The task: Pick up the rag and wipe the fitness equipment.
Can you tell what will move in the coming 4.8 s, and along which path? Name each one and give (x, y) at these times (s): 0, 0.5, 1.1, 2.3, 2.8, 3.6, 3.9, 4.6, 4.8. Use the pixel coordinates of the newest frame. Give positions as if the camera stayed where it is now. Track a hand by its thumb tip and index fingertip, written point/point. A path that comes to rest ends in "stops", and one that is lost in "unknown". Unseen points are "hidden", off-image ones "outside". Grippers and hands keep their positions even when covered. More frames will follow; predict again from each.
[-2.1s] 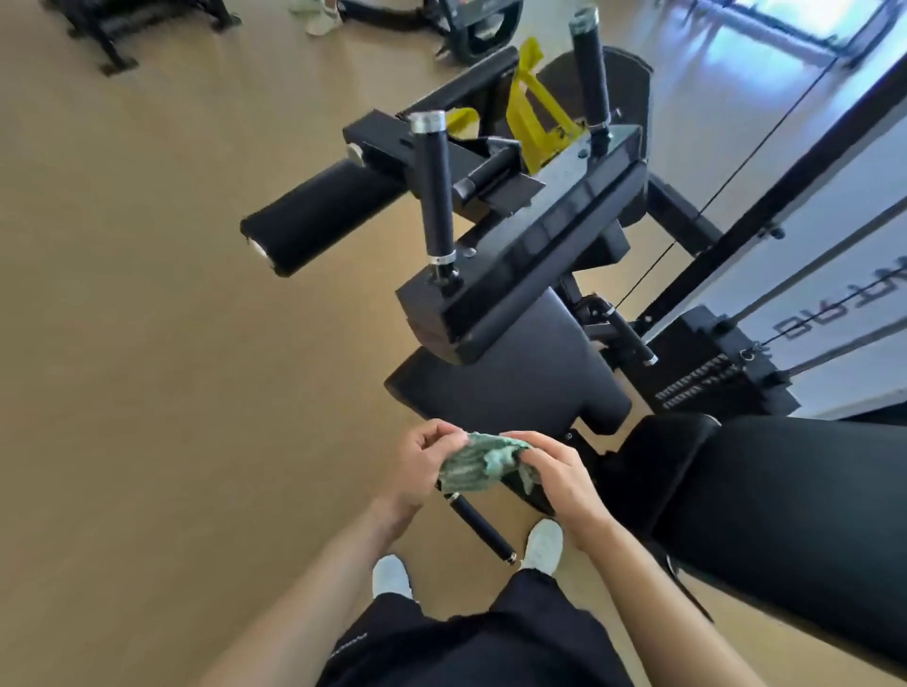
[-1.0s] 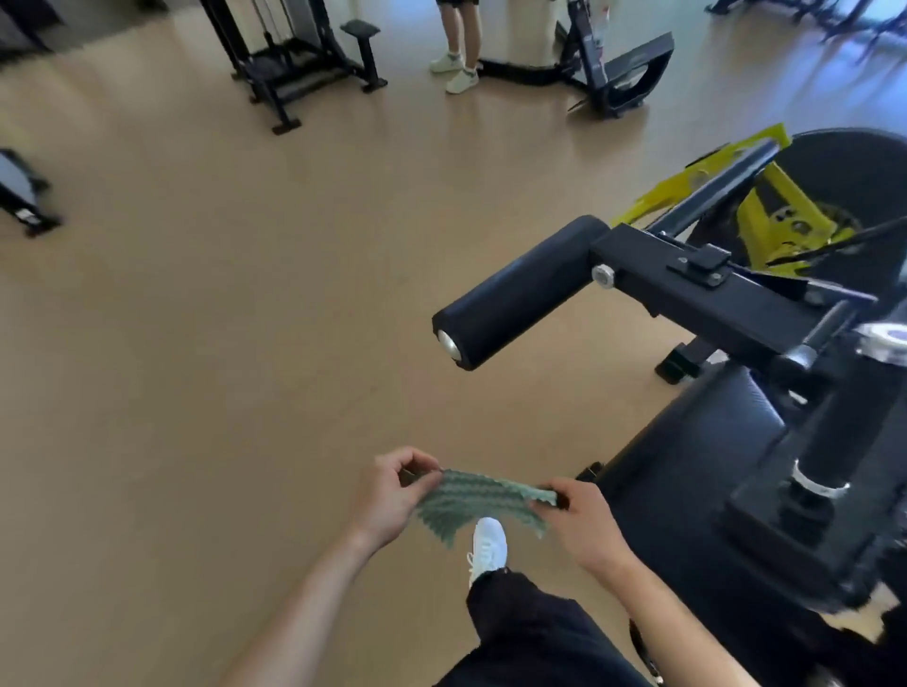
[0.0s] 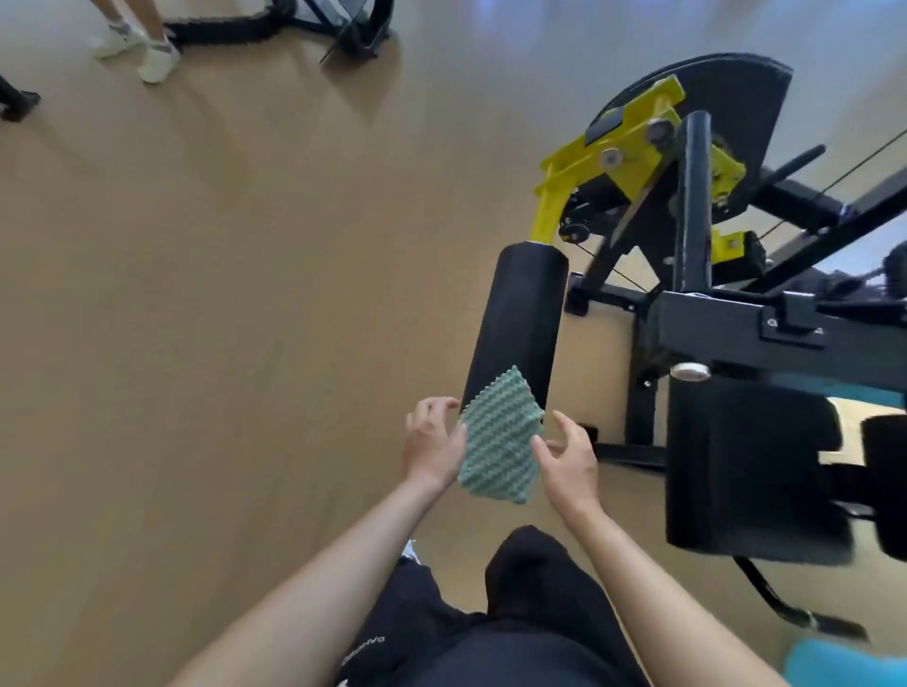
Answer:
green textured rag: (500, 436) (505, 420) (518, 358) (511, 417) (530, 298) (512, 382) (521, 332) (524, 315) (522, 315)
left hand: (463, 428)/(458, 408) (488, 485)/(513, 427) (498, 373)/(534, 349) (495, 388)/(535, 398) (519, 275)/(548, 274) (477, 415)/(512, 438) (514, 350)/(551, 353) (499, 343)/(540, 347) (500, 338)/(540, 343)
right hand: (534, 438)/(553, 412) (486, 483)/(515, 435) (497, 375)/(548, 364) (476, 418)/(519, 437) (472, 314)/(507, 329) (479, 468)/(498, 498) (489, 471)/(495, 493) (520, 445)/(543, 476) (522, 427)/(534, 454)

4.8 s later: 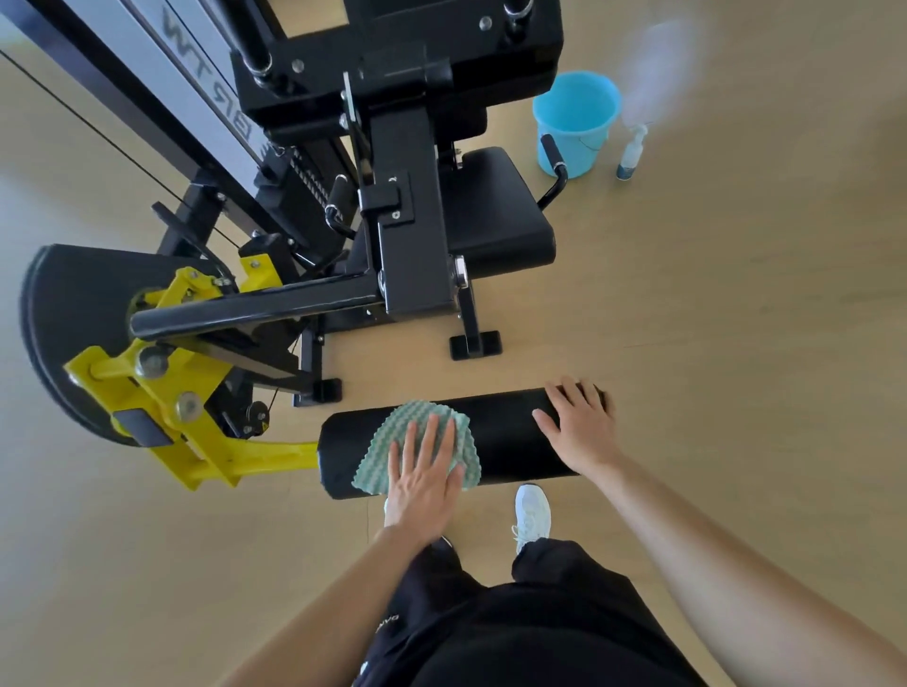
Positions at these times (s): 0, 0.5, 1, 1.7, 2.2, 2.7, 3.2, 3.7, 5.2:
green textured rag: (419, 448) (462, 433) (497, 430) (426, 435) (451, 431) (544, 412) (394, 437) (367, 446) (552, 421)
left hand: (454, 463)/(446, 418) (507, 433)/(501, 391) (531, 437)/(522, 394) (464, 417)/(455, 392) (478, 424)/(470, 392) (593, 423)/(600, 388) (424, 419)/(415, 399) (383, 421)/(371, 404) (407, 449)/(378, 419)
right hand: (539, 408)/(552, 388) (578, 455)/(580, 412) (592, 437)/(608, 416) (583, 428)/(604, 410) (584, 430)/(600, 414) (596, 434)/(597, 433) (586, 437)/(606, 408) (544, 440)/(552, 403) (521, 422)/(544, 385)

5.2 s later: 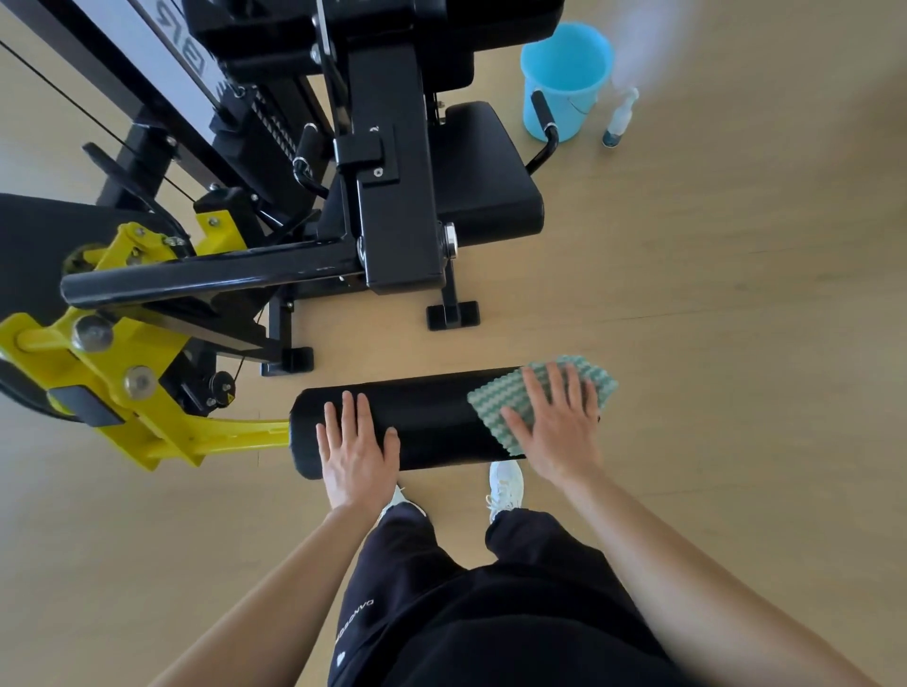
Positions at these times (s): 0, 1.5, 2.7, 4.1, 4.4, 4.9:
green textured rag: (539, 401) (417, 412) (360, 419) (526, 401) (548, 397) (480, 405)
left hand: (386, 429)/(355, 397) (296, 458)/(292, 420) (272, 448)/(295, 423) (371, 434)/(349, 398) (379, 418)/(355, 397) (362, 448)/(348, 417)
right hand: (508, 402)/(531, 363) (348, 421)/(368, 381) (306, 419)/(314, 387) (514, 388)/(540, 366) (528, 362)/(545, 358) (461, 389)/(480, 372)

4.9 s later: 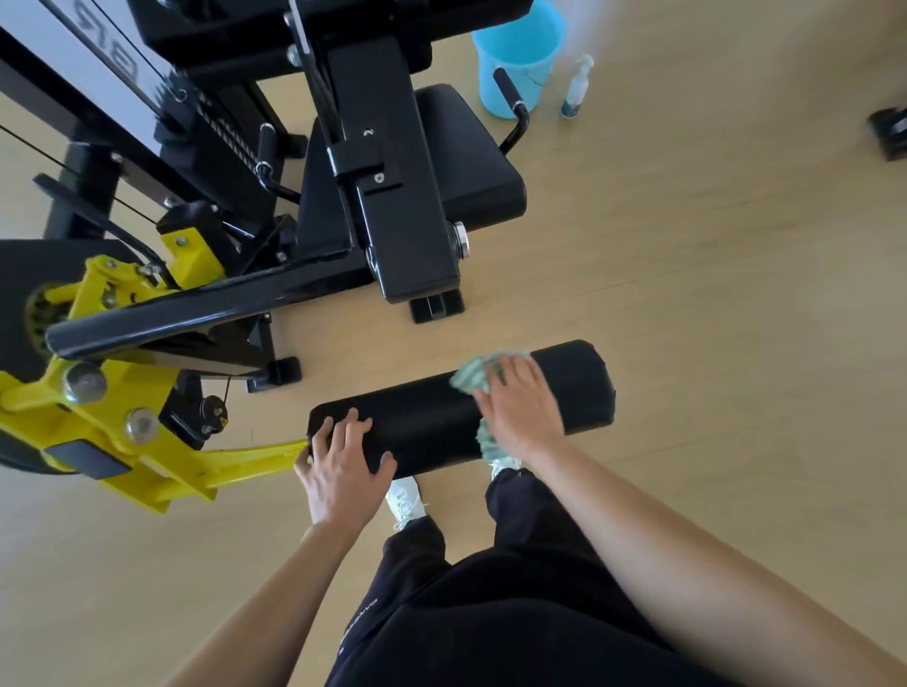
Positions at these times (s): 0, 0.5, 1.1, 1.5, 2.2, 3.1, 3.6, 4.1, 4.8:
green textured rag: (497, 398) (567, 379) (468, 404) (563, 385) (465, 410) (377, 437) (341, 435) (344, 427) (364, 427)
left hand: (386, 458)/(366, 428) (406, 398)/(387, 376) (388, 470)/(380, 427) (381, 408)/(364, 380) (348, 436)/(332, 412) (362, 447)/(350, 412) (330, 417)/(323, 401) (363, 386)/(374, 399) (355, 399)/(351, 399)
right hand: (478, 385)/(492, 364) (554, 351)/(567, 340) (448, 405)/(459, 372) (553, 360)/(575, 343) (445, 419)/(459, 372) (418, 417)/(419, 377) (444, 400)/(465, 362) (495, 406)/(518, 368) (507, 460)/(530, 396)

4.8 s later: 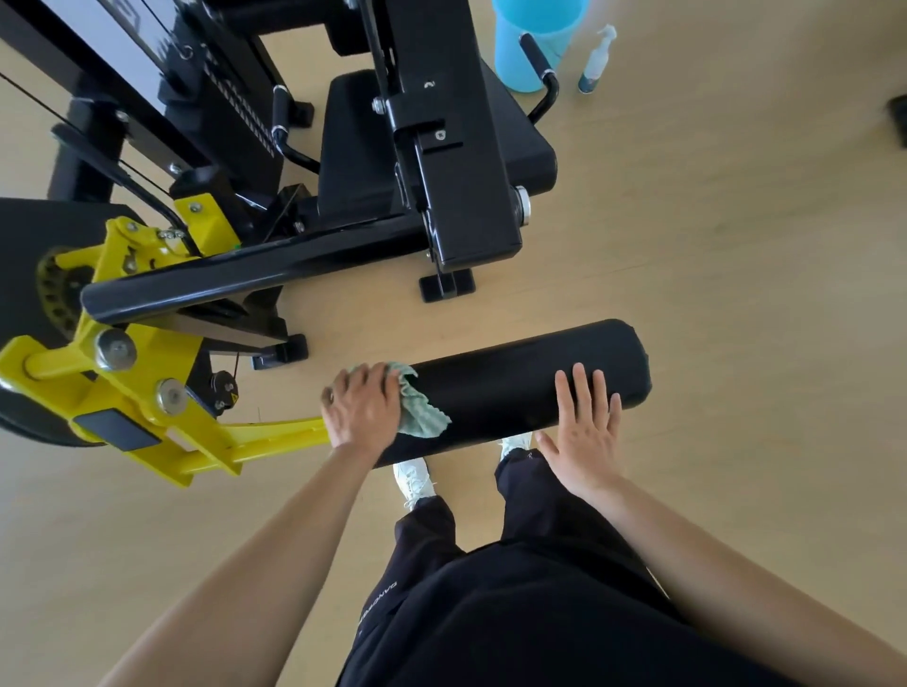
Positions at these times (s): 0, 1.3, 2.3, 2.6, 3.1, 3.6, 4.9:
green textured rag: (397, 402) (576, 367) (514, 379) (600, 364) (512, 379) (521, 378) (417, 411)
left hand: (389, 373)/(381, 373) (397, 388)/(380, 369) (385, 434)/(378, 410) (388, 385)/(373, 366) (388, 414)/(373, 380) (380, 435)/(374, 417) (327, 471)/(339, 439)
right hand: (541, 437)/(568, 373) (544, 345)/(562, 327) (490, 364)/(502, 340) (584, 326)/(605, 315) (448, 369)/(452, 353) (492, 360)/(508, 335) (384, 429)/(379, 383)

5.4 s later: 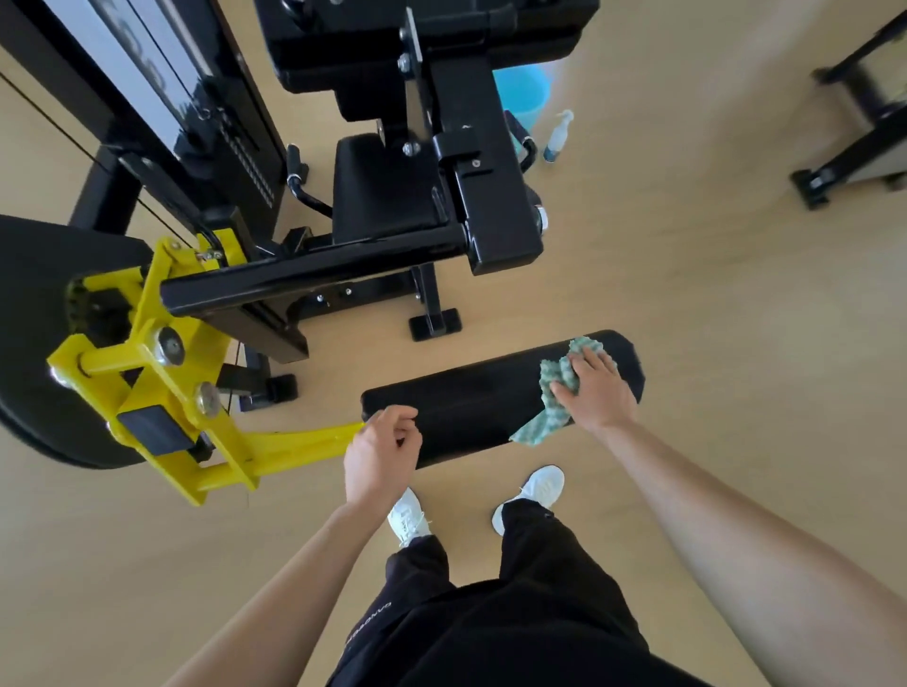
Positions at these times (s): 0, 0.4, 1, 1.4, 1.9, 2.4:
green textured rag: (563, 388) (594, 384) (701, 335) (756, 273) (771, 144) (759, 26)
left hand: (406, 431)/(412, 414) (581, 423)/(585, 380) (691, 323)/(684, 327) (746, 258)/(735, 259) (752, 141)/(755, 140) (757, 24)/(743, 25)
right hand: (553, 382)/(573, 357) (598, 411)/(598, 384) (708, 341)/(715, 344) (772, 274)/(776, 279) (787, 145)/(808, 143) (767, 24)/(765, 24)

